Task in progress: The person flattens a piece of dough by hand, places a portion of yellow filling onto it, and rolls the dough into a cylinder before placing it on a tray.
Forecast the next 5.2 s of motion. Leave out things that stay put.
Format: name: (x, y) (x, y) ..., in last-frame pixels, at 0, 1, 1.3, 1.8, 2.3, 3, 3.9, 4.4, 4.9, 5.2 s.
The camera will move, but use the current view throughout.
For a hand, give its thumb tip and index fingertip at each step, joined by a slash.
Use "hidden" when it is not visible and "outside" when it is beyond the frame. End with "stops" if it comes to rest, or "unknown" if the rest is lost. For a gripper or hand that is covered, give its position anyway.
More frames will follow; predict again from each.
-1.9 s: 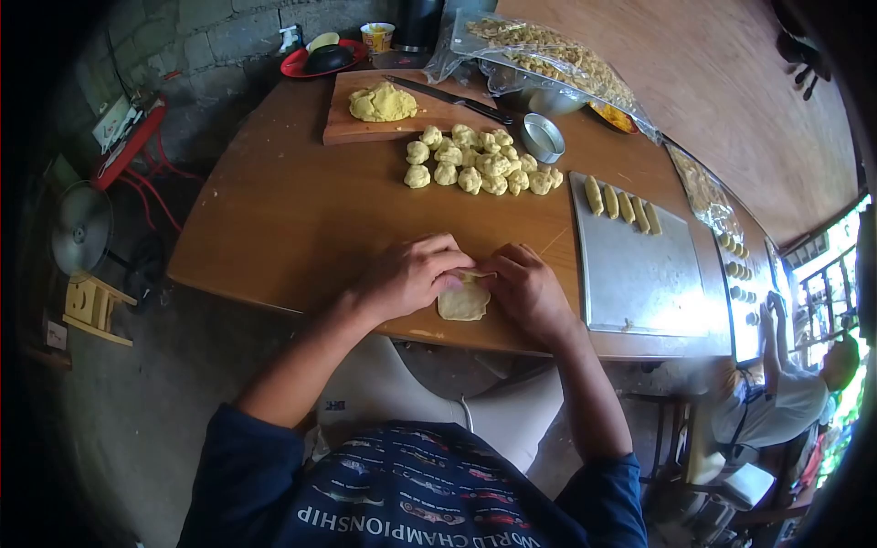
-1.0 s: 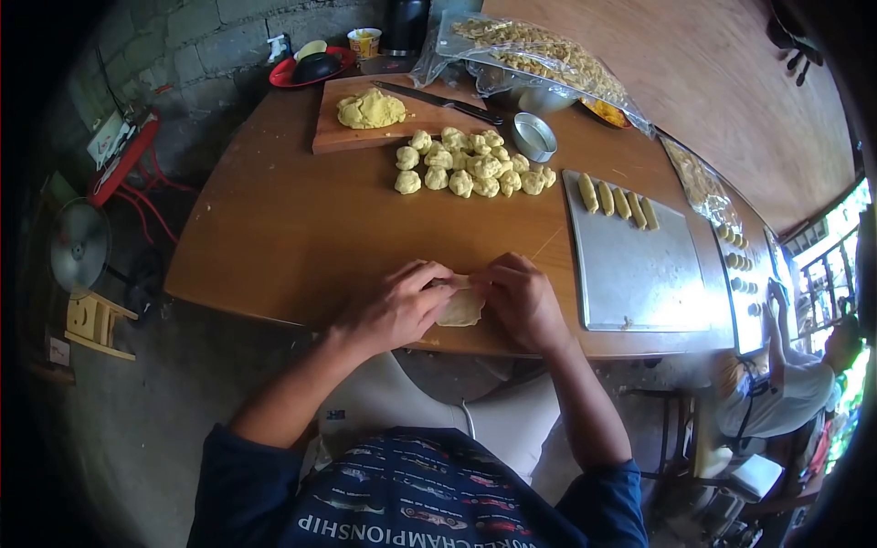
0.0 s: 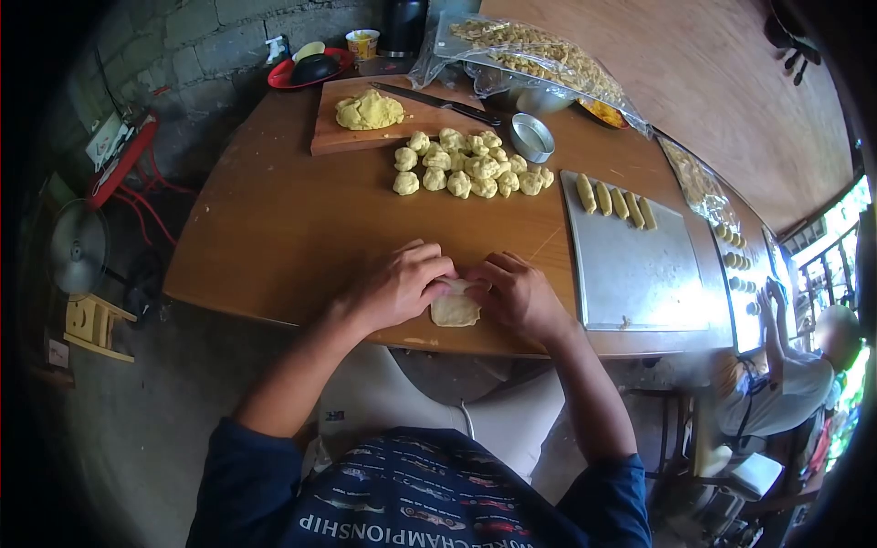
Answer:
left hand: (446, 289)/(447, 277) (441, 288)/(446, 277) (434, 298)/(439, 290) (446, 291)/(446, 282) (444, 299)/(444, 284) (445, 304)/(447, 287) (447, 313)/(447, 284) (451, 321)/(447, 282) (445, 301)/(450, 288) (442, 306)/(447, 294)
right hand: (475, 295)/(473, 280) (481, 296)/(476, 279) (488, 311)/(478, 290) (479, 294)/(472, 282) (475, 299)/(472, 286) (472, 307)/(469, 286) (468, 319)/(464, 285) (464, 321)/(463, 286) (480, 307)/(472, 289) (482, 313)/(472, 293)

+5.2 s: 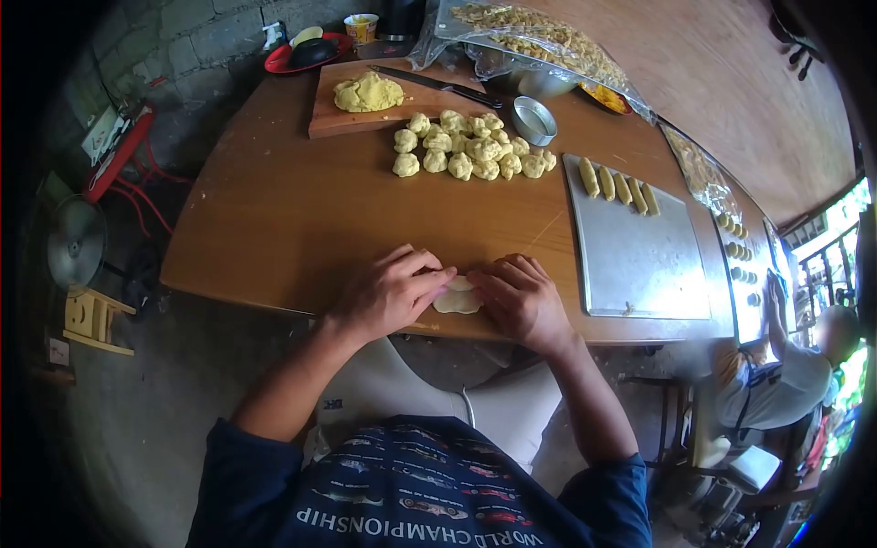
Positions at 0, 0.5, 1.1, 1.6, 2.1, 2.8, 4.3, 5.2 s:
pale dough piece: (458, 293) (457, 295) (456, 295) (456, 299) (455, 303) (454, 305) (460, 313) (466, 314)
left hand: (443, 289)/(448, 277) (447, 283)/(449, 273) (447, 298)/(447, 280) (444, 298)/(444, 286) (445, 304)/(451, 286) (449, 312)/(448, 292) (455, 324)/(460, 300) (454, 318)/(468, 299)
right hand: (484, 297)/(475, 276) (476, 284)/(473, 274) (477, 300)/(474, 283) (476, 305)/(474, 291) (472, 308)/(467, 289) (470, 310)/(467, 298) (467, 334)/(477, 307) (469, 320)/(474, 300)

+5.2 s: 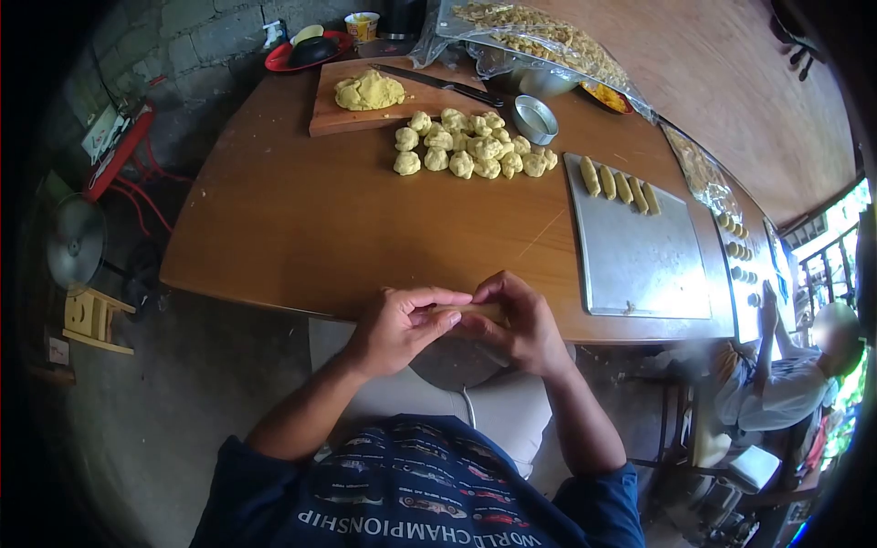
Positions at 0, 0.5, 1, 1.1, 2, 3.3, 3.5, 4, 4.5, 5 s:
pale dough piece: (467, 312) (482, 265) (497, 140) (497, 142) (492, 142) (678, 167) (669, 191) (662, 193) stops
left hand: (455, 316)/(469, 298) (463, 261)/(473, 248) (474, 154)/(484, 146) (473, 158)/(483, 152) (477, 164)/(483, 153) (460, 151)/(468, 142) (455, 150)/(462, 144) (457, 157)/(464, 149) (457, 160)/(464, 150) (447, 142)/(456, 135)
right hand: (470, 318)/(475, 298) (484, 279)/(485, 257) (501, 167)/(503, 150) (500, 172)/(499, 156) (497, 182)/(496, 163) (680, 182)/(683, 180) (665, 203)/(670, 207) (662, 206)/(666, 216) (663, 206)/(665, 210) (671, 210)/(678, 203)

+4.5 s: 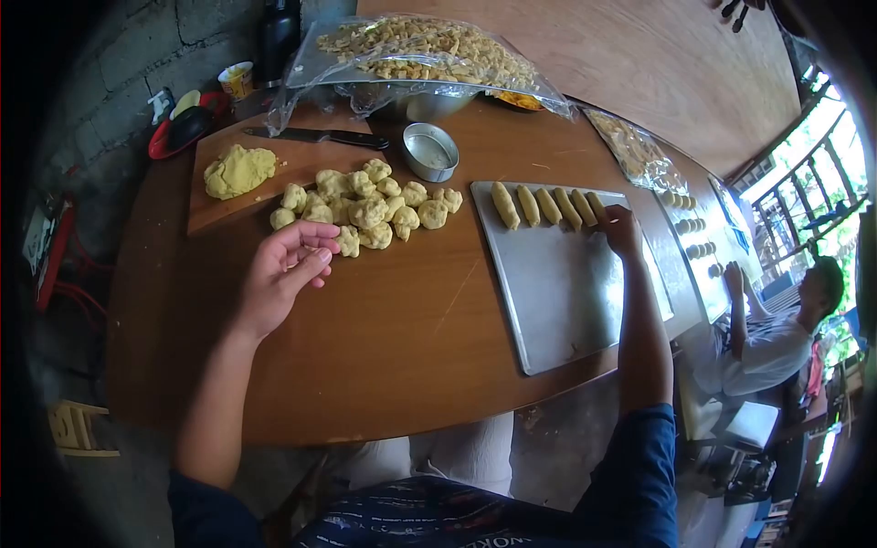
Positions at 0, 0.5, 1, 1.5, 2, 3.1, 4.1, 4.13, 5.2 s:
pale dough piece: hidden hidden (288, 253) (320, 266) (333, 270) (343, 272) (340, 283) (340, 283) (356, 388)
left hand: (326, 255)/(336, 235) (308, 238)/(320, 221) (293, 254)/(281, 236) (331, 287)/(329, 260) (329, 276)/(340, 257) (337, 279)/(342, 268) (334, 263)/(338, 265) (334, 262)/(337, 265) (349, 382)/(338, 334)
right hand: (599, 211)/(602, 213) (609, 212)/(617, 201) (357, 242)/(359, 224) (333, 289)/(332, 251) (340, 276)/(342, 248) (349, 273)/(355, 265) (344, 269)/(351, 265) (343, 269)/(350, 265) (363, 384)/(361, 341)

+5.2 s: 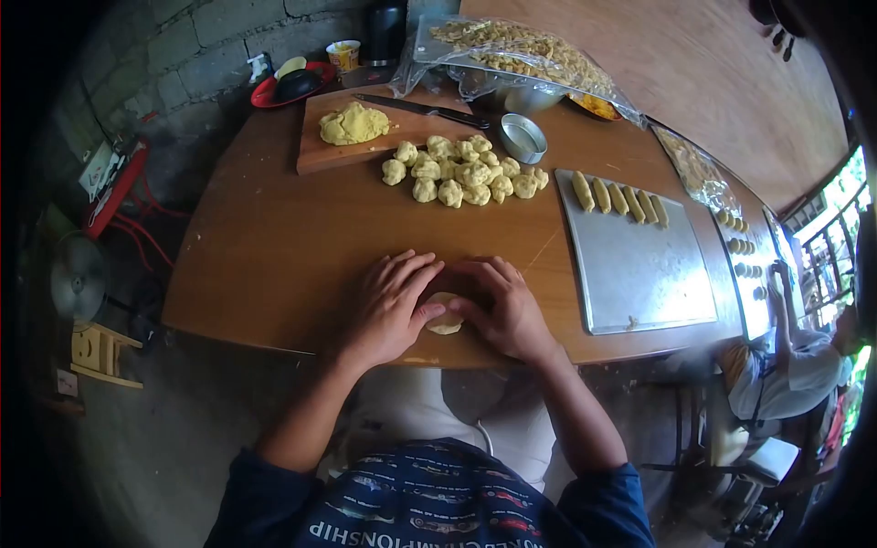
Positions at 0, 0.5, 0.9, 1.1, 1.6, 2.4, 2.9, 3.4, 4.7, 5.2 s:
left hand: (437, 309)/(438, 262) (435, 320)/(433, 260) (441, 330)/(434, 266) (441, 325)/(432, 263) (439, 334)/(434, 270) (441, 344)/(436, 271) (435, 350)/(433, 275) (432, 325)/(431, 264) (439, 299)/(428, 243) (436, 290)/(428, 237)
right hand: (454, 307)/(460, 268) (448, 315)/(454, 265) (443, 322)/(454, 260) (446, 324)/(454, 260) (446, 329)/(451, 268) (451, 336)/(448, 274) (443, 347)/(449, 277) (445, 332)/(455, 268) (451, 304)/(468, 256) (446, 295)/(465, 246)

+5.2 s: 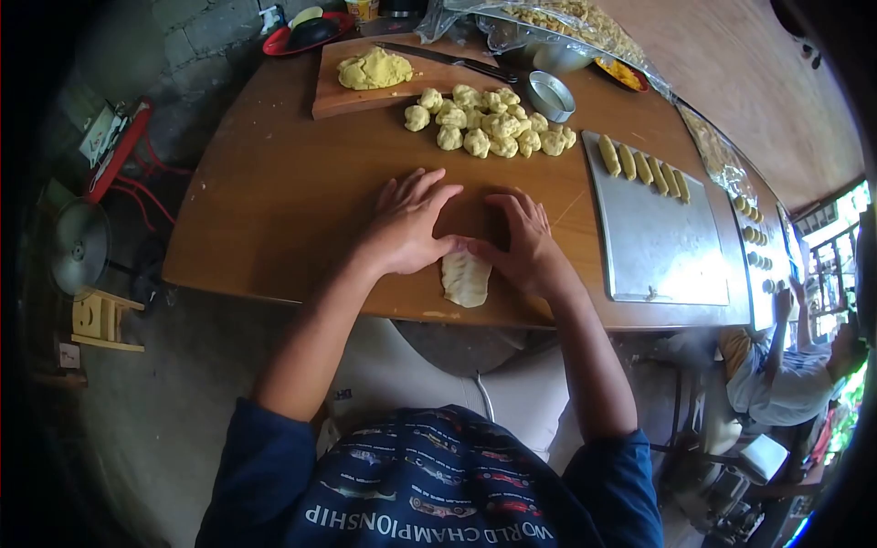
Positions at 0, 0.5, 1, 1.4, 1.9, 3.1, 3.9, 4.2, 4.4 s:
left hand: (459, 241)/(452, 186) (454, 242)/(453, 186) (453, 246)/(454, 193) (455, 259)/(451, 201) (457, 267)/(454, 200) (459, 283)/(469, 215) (458, 297)/(467, 221) stops
right hand: (470, 247)/(491, 198) (477, 241)/(495, 196) (471, 255)/(496, 204) (476, 258)/(501, 208) (467, 260)/(492, 202) (469, 280)/(486, 222) (469, 294)/(479, 232) (466, 295)/(484, 228) (467, 296)/(485, 225)

